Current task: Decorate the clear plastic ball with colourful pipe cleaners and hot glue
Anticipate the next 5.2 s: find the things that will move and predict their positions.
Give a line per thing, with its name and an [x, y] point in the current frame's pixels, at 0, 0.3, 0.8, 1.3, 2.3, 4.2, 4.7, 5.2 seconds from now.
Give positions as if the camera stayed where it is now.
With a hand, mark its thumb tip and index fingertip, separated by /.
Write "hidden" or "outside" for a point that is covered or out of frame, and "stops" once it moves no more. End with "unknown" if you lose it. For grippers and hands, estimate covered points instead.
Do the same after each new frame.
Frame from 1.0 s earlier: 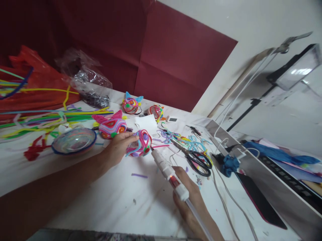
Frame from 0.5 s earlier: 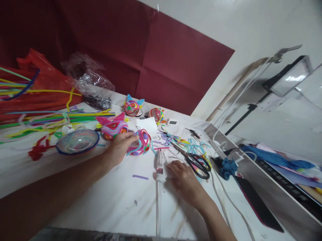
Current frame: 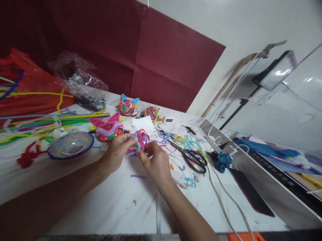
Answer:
clear plastic ball decorated with pipe cleaners: [139, 142] [140, 142] [141, 143] [140, 147] [145, 148] [148, 151] stops
left hand: [142, 139]/[140, 139] [143, 139]/[140, 139] [144, 140]/[140, 141] [144, 144]/[141, 144] [150, 144]/[147, 135] [157, 148]/[156, 138] [156, 148]/[156, 139] [155, 148]/[155, 147]
right hand: [138, 150]/[144, 150] [140, 149]/[144, 150] [142, 149]/[146, 152] [141, 153]/[147, 156] [146, 153]/[147, 137] [151, 154]/[153, 138] unknown

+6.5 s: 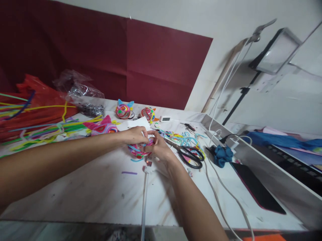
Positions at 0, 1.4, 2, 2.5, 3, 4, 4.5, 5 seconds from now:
right hand: [140, 150]/[147, 134] [145, 147]/[151, 132] [144, 148]/[150, 132] [144, 147]/[151, 132] [144, 146]/[151, 132] [145, 145]/[151, 132] [145, 144]/[151, 132] [147, 143]/[152, 132]

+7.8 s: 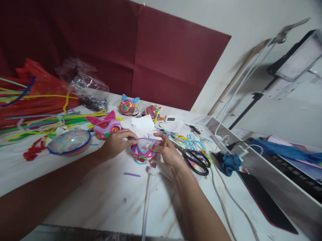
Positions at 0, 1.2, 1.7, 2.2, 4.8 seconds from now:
clear plastic ball decorated with pipe cleaners: [144, 151] [142, 153] [141, 152] [140, 144] [139, 134]
white hot glue gun: [153, 165] [153, 165] [153, 165] [153, 165] [192, 139]
left hand: [137, 140]/[137, 141] [140, 147]/[139, 147] [140, 146]/[139, 146] [136, 139]/[135, 138] [132, 132]/[131, 130]
right hand: [149, 147]/[156, 135] [145, 149]/[153, 136] [147, 151]/[152, 136] [159, 133]/[160, 132] [190, 161]/[181, 149]

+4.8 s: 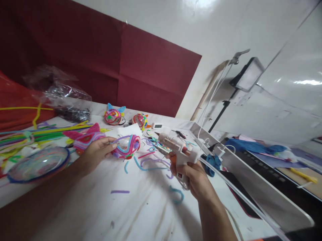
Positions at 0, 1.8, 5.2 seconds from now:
white hot glue gun: [177, 149] [162, 158] [142, 175]
right hand: [177, 170]/[168, 158] [163, 175]/[155, 175] [153, 171]/[148, 166]

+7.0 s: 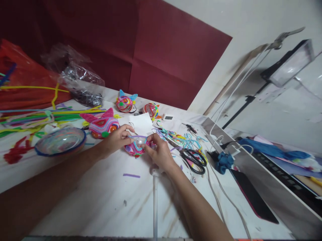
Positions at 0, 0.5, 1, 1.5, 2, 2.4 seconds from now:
left hand: [136, 140]/[135, 134] [135, 142]/[135, 142] [138, 147]/[134, 141] stops

